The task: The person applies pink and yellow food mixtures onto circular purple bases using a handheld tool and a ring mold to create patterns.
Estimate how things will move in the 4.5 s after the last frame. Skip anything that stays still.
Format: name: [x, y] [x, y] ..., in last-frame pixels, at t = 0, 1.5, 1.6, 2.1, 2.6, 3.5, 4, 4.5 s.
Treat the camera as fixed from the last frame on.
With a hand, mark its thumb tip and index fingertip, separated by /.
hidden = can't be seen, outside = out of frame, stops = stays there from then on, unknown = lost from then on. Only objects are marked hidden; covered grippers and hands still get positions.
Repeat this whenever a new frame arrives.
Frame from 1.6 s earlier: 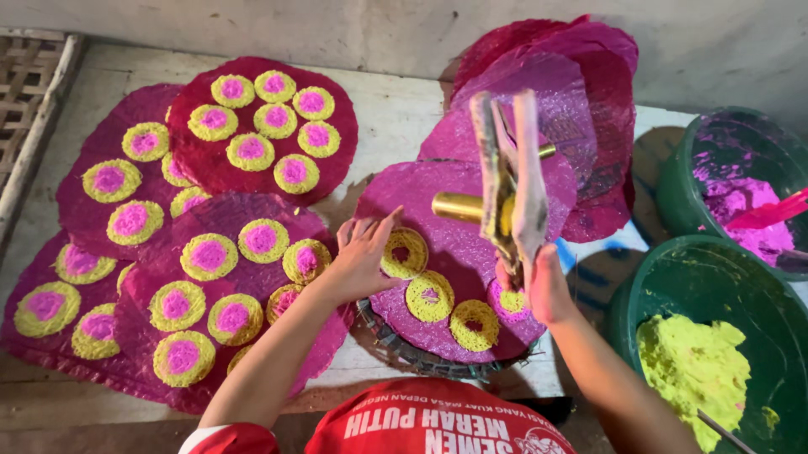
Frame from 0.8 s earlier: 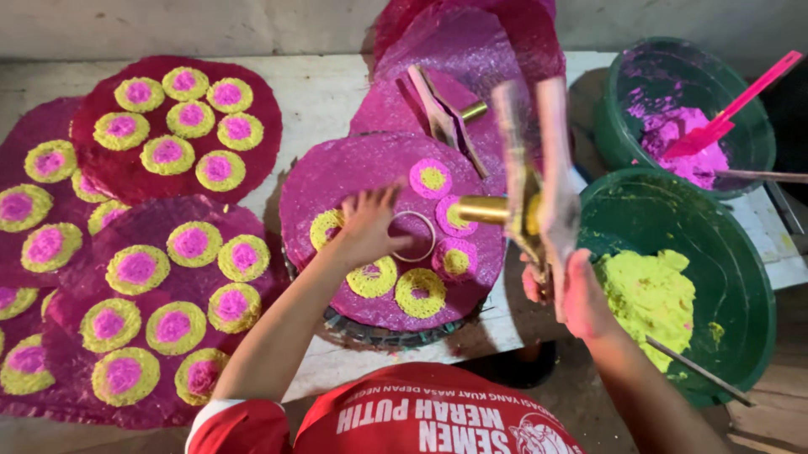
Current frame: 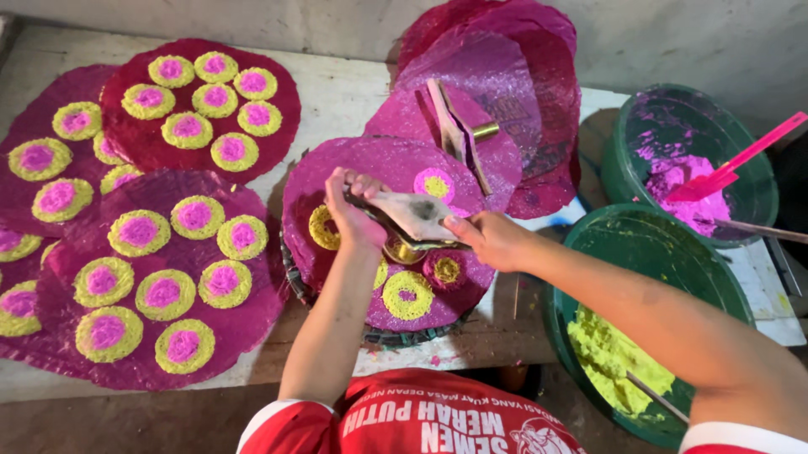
wooden dough press with brass barrel and yellow dough: [414, 221] [474, 185] [485, 184] [540, 236] [596, 266] [545, 261] [464, 364] [461, 403]
thin white ring mold: [404, 250] [404, 250] [404, 250] [417, 236] [418, 196] stops
left hand: [338, 171]/[347, 186] [426, 229]/[427, 206] [420, 240]/[428, 221] [407, 267]/[422, 244] [406, 263]/[403, 200] [481, 278]/[488, 189] [458, 362]/[476, 338] [405, 387]/[423, 371]
right hand: [448, 220]/[474, 252] [511, 204]/[502, 228] [523, 205]/[513, 232] [592, 271]/[536, 291] [622, 312]/[562, 299] [563, 283]/[535, 319] [537, 409]/[546, 345] [555, 435]/[553, 408]

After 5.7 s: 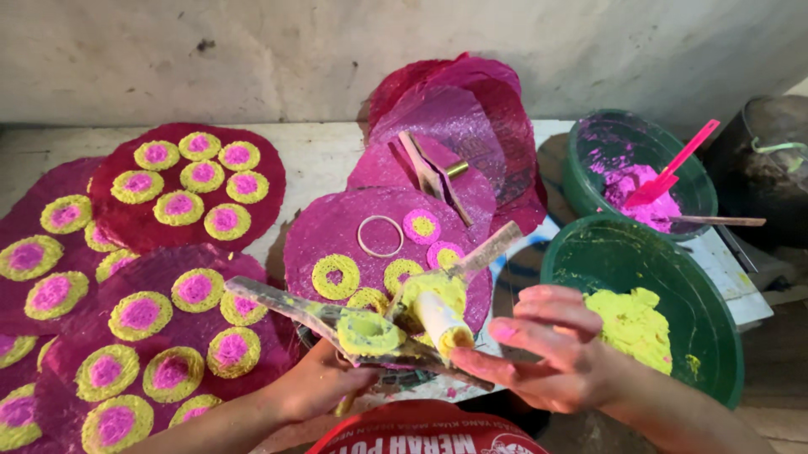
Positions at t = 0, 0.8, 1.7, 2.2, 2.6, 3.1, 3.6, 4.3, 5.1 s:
wooden dough press with brass barrel and yellow dough: [391, 322] [375, 328] [364, 318] [364, 302] [394, 301] [377, 299] [336, 328] [346, 367] [296, 352]
yellow dough ring: [404, 276] [404, 276] [404, 276] [404, 276] [404, 276] [404, 276] [404, 276] [374, 263] [508, 232]
left hand: [371, 379]/[380, 346] [359, 375]/[369, 350] [347, 360]/[352, 329] [366, 347]/[368, 331] [393, 352]/[402, 336] [391, 334]/[387, 317] [341, 326]/[308, 300] [341, 348]/[310, 322] [306, 326]/[270, 302]
right hand: [467, 352]/[466, 363] [493, 355]/[493, 348] [558, 342]/[560, 337] [537, 389]/[501, 378] [554, 386]/[546, 361] [500, 316]/[483, 292] [425, 269]/[415, 243] [362, 305]/[351, 307] [539, 236]/[530, 225]

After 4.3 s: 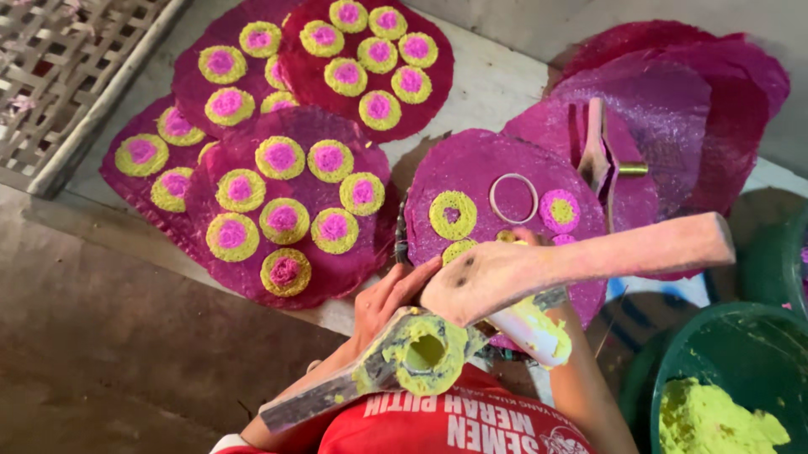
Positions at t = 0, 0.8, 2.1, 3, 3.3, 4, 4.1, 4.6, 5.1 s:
wooden dough press with brass barrel and yellow dough: [436, 330] [396, 283] [432, 317] [440, 301] [434, 296] [385, 205] [384, 204] [404, 211] [415, 228]
thin bamboo skewer: [625, 386] [625, 386] hidden [637, 421] [612, 422] [457, 327] [459, 333] [573, 309] [565, 305]
yellow dough ring: [508, 240] [701, 313] hidden hidden hidden hidden hidden hidden hidden
left hand: [439, 307]/[427, 270] [417, 266]/[396, 222] [435, 288]/[432, 253] [443, 293]/[444, 264] [441, 287]/[436, 256] [418, 238]/[419, 216] [421, 239]/[422, 212] [434, 250]/[436, 228] [439, 258]/[443, 232]
right hand: [468, 269]/[457, 264] [738, 336]/[733, 316] [589, 323]/[602, 324] [651, 444]/[646, 423] [608, 422]/[604, 402] [456, 371]/[426, 349] [468, 369]/[434, 355] [588, 322]/[564, 312] [594, 319]/[591, 303]

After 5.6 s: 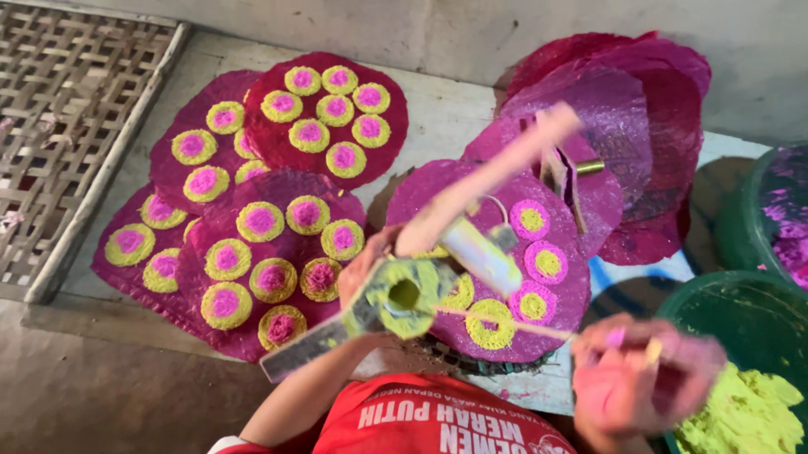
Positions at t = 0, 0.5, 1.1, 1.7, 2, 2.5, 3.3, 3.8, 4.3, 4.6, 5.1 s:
wooden dough press with brass barrel and yellow dough: [410, 277] [414, 299] [418, 300] [416, 300] [418, 301] [415, 301] [413, 298] [398, 266] [395, 259] [398, 261] [414, 292]
thin bamboo skewer: [543, 330] hidden hidden hidden hidden hidden hidden [539, 345] [580, 302] [577, 307] [537, 359]
left hand: [419, 261]/[396, 226] [421, 287]/[407, 242] [424, 289]/[411, 242] [423, 291]/[412, 246] [428, 293]/[412, 245] [426, 291]/[413, 244] [422, 291]/[408, 242] [410, 276]/[405, 248] [415, 294]/[416, 263] [419, 293]/[418, 266] [429, 274]/[412, 237]
right hand: [649, 356]/[657, 340] [450, 356]/[456, 351] [455, 347]/[456, 343] [455, 349]/[459, 345] [455, 354]/[459, 348] [457, 352]/[461, 348] [471, 363]/[478, 358] [588, 379]/[612, 365] [628, 314]/[637, 309] [617, 319]/[629, 307] [645, 436]/[625, 397]

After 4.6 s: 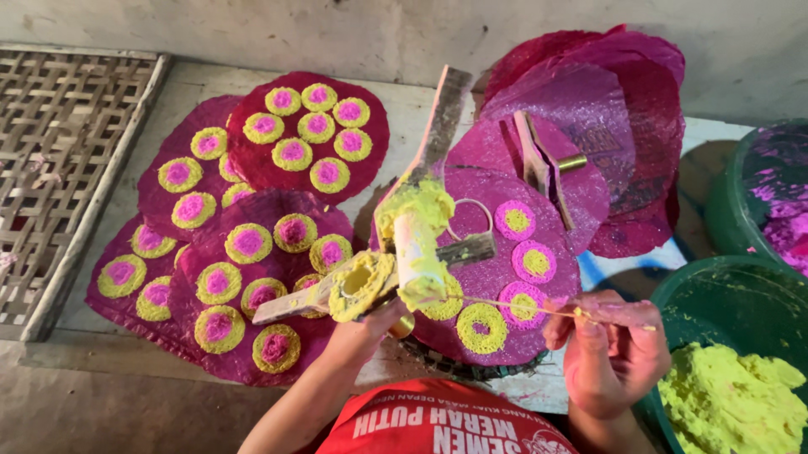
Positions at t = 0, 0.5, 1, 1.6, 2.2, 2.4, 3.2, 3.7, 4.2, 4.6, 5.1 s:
wooden dough press with brass barrel and yellow dough: [381, 274] [395, 305] [401, 315] [401, 316] [390, 286] [373, 260] [383, 264] [432, 341] [431, 347] [424, 326] [351, 247]
thin bamboo skewer: [549, 311] [507, 368] hidden hidden [467, 347] [518, 337] [512, 334] [622, 344] [607, 353] hidden hidden
left hand: [404, 305]/[401, 278] [409, 286]/[390, 250] [410, 309]/[397, 265] [411, 310]/[396, 263] [399, 286]/[388, 263] [394, 287]/[397, 274] [403, 292]/[403, 267] [432, 319]/[431, 280] [433, 329]/[434, 283] [444, 310]/[436, 270] [394, 282]/[379, 256]
right hand: [588, 322]/[598, 309] [614, 440]/[592, 402] [437, 366]/[436, 361] [438, 370]/[444, 366] [506, 372]/[507, 371] [582, 359]/[603, 358] [561, 348]/[564, 355] [644, 376]/[644, 364] [606, 381]/[601, 368] [616, 387]/[610, 348] [718, 453]/[746, 452]

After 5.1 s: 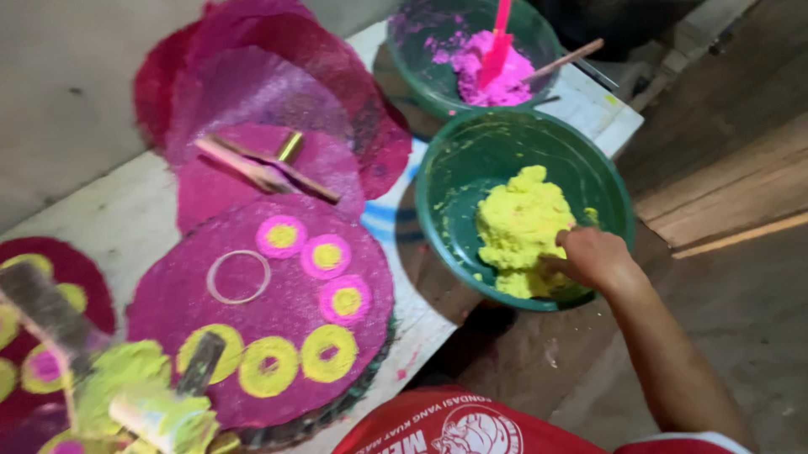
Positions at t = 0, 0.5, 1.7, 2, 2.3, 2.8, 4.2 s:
wooden dough press with brass barrel and yellow dough: [133, 404] [357, 282] [425, 229] [410, 221] [399, 235] [406, 239] [318, 202]
flat wooden dough spatula: [562, 259] [652, 232] [717, 176] [757, 153] [645, 246] [673, 210] [655, 55]
scoop of yellow dough: hidden [524, 246] [448, 237] [427, 230] [420, 243] [418, 243] [293, 223]
left hand: [214, 387]/[183, 377] [352, 269]/[342, 246] [398, 229]/[416, 205] [432, 234]/[403, 201] [419, 238]/[394, 221] [430, 229]/[391, 195] [343, 259]/[332, 222]
right hand: [549, 263]/[562, 246] [621, 250]/[595, 248] [515, 238]/[500, 230] [527, 219]/[512, 206] [521, 231]/[504, 219] [481, 234]/[470, 223] [517, 82]/[489, 57]

